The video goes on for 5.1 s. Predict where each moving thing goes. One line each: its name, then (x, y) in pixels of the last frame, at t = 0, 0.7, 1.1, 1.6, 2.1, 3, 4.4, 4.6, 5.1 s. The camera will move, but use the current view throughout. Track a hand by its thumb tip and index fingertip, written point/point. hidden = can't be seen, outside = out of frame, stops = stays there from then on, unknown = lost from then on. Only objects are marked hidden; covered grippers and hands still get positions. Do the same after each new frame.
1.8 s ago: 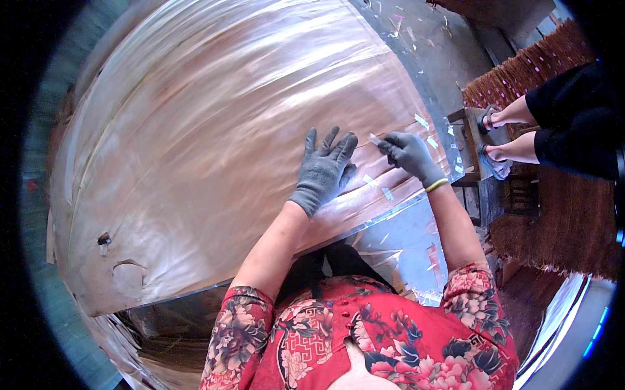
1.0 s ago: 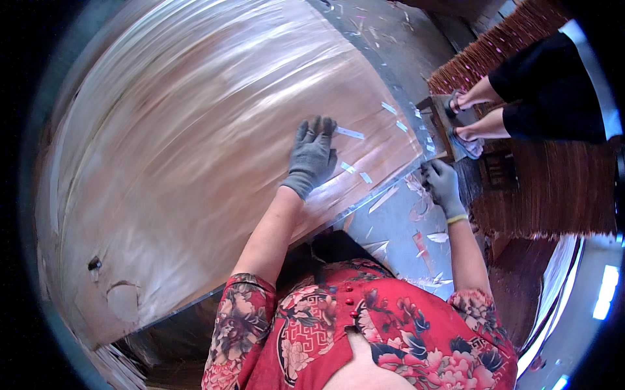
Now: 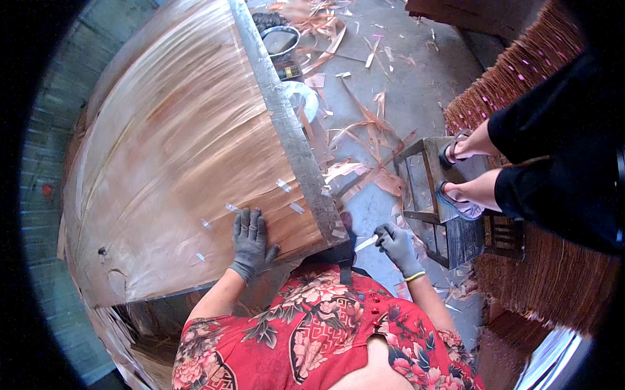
long white tape strip: hidden hidden (309, 80) (338, 55) (319, 43) (285, 30) hidden (329, 210) (327, 308)
left hand: (274, 244)/(261, 214) (280, 265)/(265, 237) (304, 109)/(277, 86) (327, 71)/(305, 51) (320, 45)/(311, 50) (282, 64)/(283, 72) (354, 219)/(358, 224) (336, 212)/(341, 220) (334, 316)/(333, 316)
right hand: (379, 231)/(376, 234) (292, 101)/(291, 94) (314, 74)/(314, 80) (353, 32)/(349, 36) (330, 34)/(309, 29) (294, 50)/(280, 47) (281, 155)/(261, 169) (323, 212)/(308, 233) (327, 301)/(331, 299)

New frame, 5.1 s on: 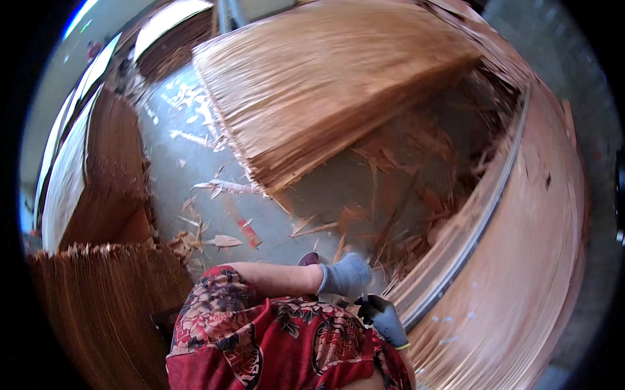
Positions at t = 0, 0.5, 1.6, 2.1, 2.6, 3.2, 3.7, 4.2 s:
long white tape strip: (365, 294) (396, 197) (493, 126) (512, 143) (520, 175) (518, 189) (513, 180) (509, 164)
left hand: (357, 291)/(355, 284) (367, 148)/(364, 149) (493, 120)/(490, 119) (517, 142)/(515, 138) (520, 167)/(534, 177) (519, 169)/(528, 179) (514, 171)/(519, 186) (515, 171)/(524, 185)
right hand: (369, 305)/(363, 302) (421, 256)/(417, 260) (492, 125)/(489, 127) (507, 143)/(507, 146) (521, 172)/(517, 170) (519, 187)/(512, 180) (516, 183)/(510, 179) (509, 162)/(507, 165)

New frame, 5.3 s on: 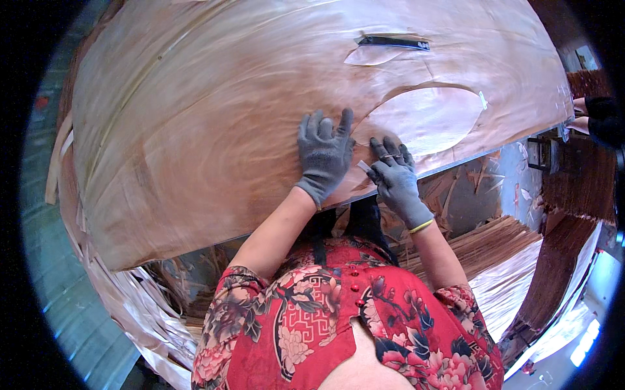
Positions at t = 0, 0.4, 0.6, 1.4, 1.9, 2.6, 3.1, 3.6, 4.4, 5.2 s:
long white tape strip: (367, 170) (373, 190) (370, 187) (367, 159) (428, 191) (440, 189) (461, 201) (470, 167) (455, 199) (425, 96)
left hand: (351, 143)/(348, 108) (349, 141)/(348, 108) (347, 138)/(354, 118) (377, 133)/(367, 95) (372, 138)/(368, 93) (422, 172)/(442, 149) (421, 175)/(442, 152) (424, 173)/(445, 151) (458, 152)/(473, 130) (404, 120)/(422, 91)
right hand: (371, 171)/(374, 168) (360, 139)/(359, 154) (355, 136)/(356, 152) (363, 161)/(368, 168) (441, 157)/(434, 165) (440, 153)/(440, 162) (451, 164)/(452, 172) (467, 125)/(468, 141) (467, 162)/(460, 163) (418, 90)/(424, 109)

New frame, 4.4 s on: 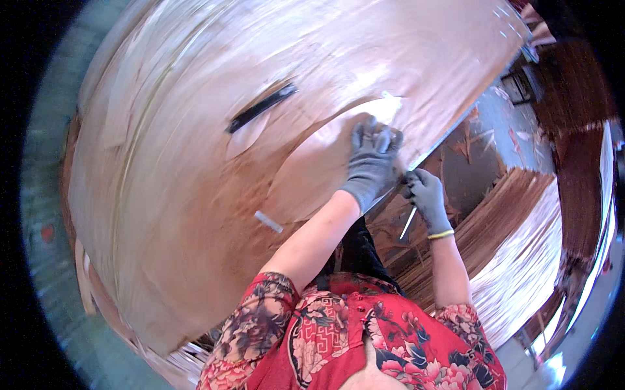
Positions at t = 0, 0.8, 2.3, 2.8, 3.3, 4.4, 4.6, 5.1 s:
long white tape strip: (409, 218) (326, 133) (339, 146) (245, 145) (269, 148) (281, 86) (278, 85) (273, 90)
left hand: (394, 167)/(401, 134) (314, 171)/(313, 137) (319, 146)/(307, 111) (241, 178)/(214, 154) (257, 174)/(258, 148) (265, 130)/(224, 105) (273, 120)/(242, 95) (277, 121)/(268, 101)
right hand: (409, 173)/(403, 176) (314, 133)/(333, 145) (343, 152)/(337, 161) (242, 144)/(262, 154) (271, 146)/(286, 144) (285, 87)/(296, 97) (282, 88)/(294, 101) (271, 90)/(294, 101)

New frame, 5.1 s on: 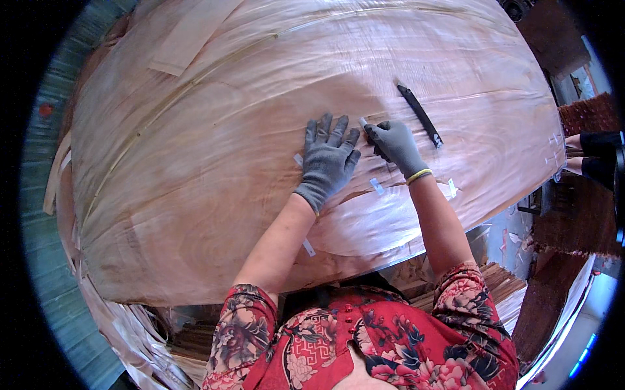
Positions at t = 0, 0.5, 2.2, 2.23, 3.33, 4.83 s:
black utility knife: (419, 114) (419, 114) (419, 114) (419, 114) (419, 114) (161, 256)
long white tape strip: (363, 123) (376, 137) (340, 195) (338, 193) hidden hidden
left hand: (352, 152)/(355, 131) (357, 156)/(373, 131) (325, 231)/(318, 200) (326, 235)/(320, 205) (321, 182)/(309, 148) (232, 355)/(226, 349)
right hand: (364, 123)/(375, 143) (375, 135)/(383, 149) (337, 193)/(357, 200) (337, 193)/(356, 200) (344, 154)/(366, 115) (169, 256)/(172, 252)

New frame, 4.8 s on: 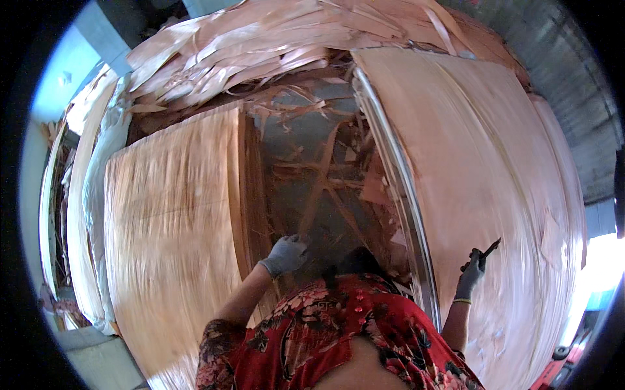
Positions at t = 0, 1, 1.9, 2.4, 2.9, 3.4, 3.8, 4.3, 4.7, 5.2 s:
black utility knife: (486, 253) (418, 79) (434, 58) (476, 84) stops
white perforated tape strip: hidden hidden hidden hidden hidden (478, 38) (464, 39) (460, 44) (448, 40) (434, 44)
left hand: (306, 255)/(306, 243) (230, 146)/(228, 146) (299, 36)/(296, 38) (415, 22)/(419, 23) (450, 36)/(453, 41) (475, 40)/(476, 44) (467, 38)/(467, 41) (462, 47)/(475, 55) (447, 39)/(446, 45) (436, 44)/(437, 46)
right hand: (476, 251)/(474, 250) (418, 88)/(425, 86) (429, 64)/(440, 67) (472, 89)/(473, 92) (465, 62)/(471, 67) (482, 33)/(482, 36) (463, 38)/(467, 44) (457, 41)/(458, 47) (445, 40)/(448, 49) (431, 41)/(434, 50)

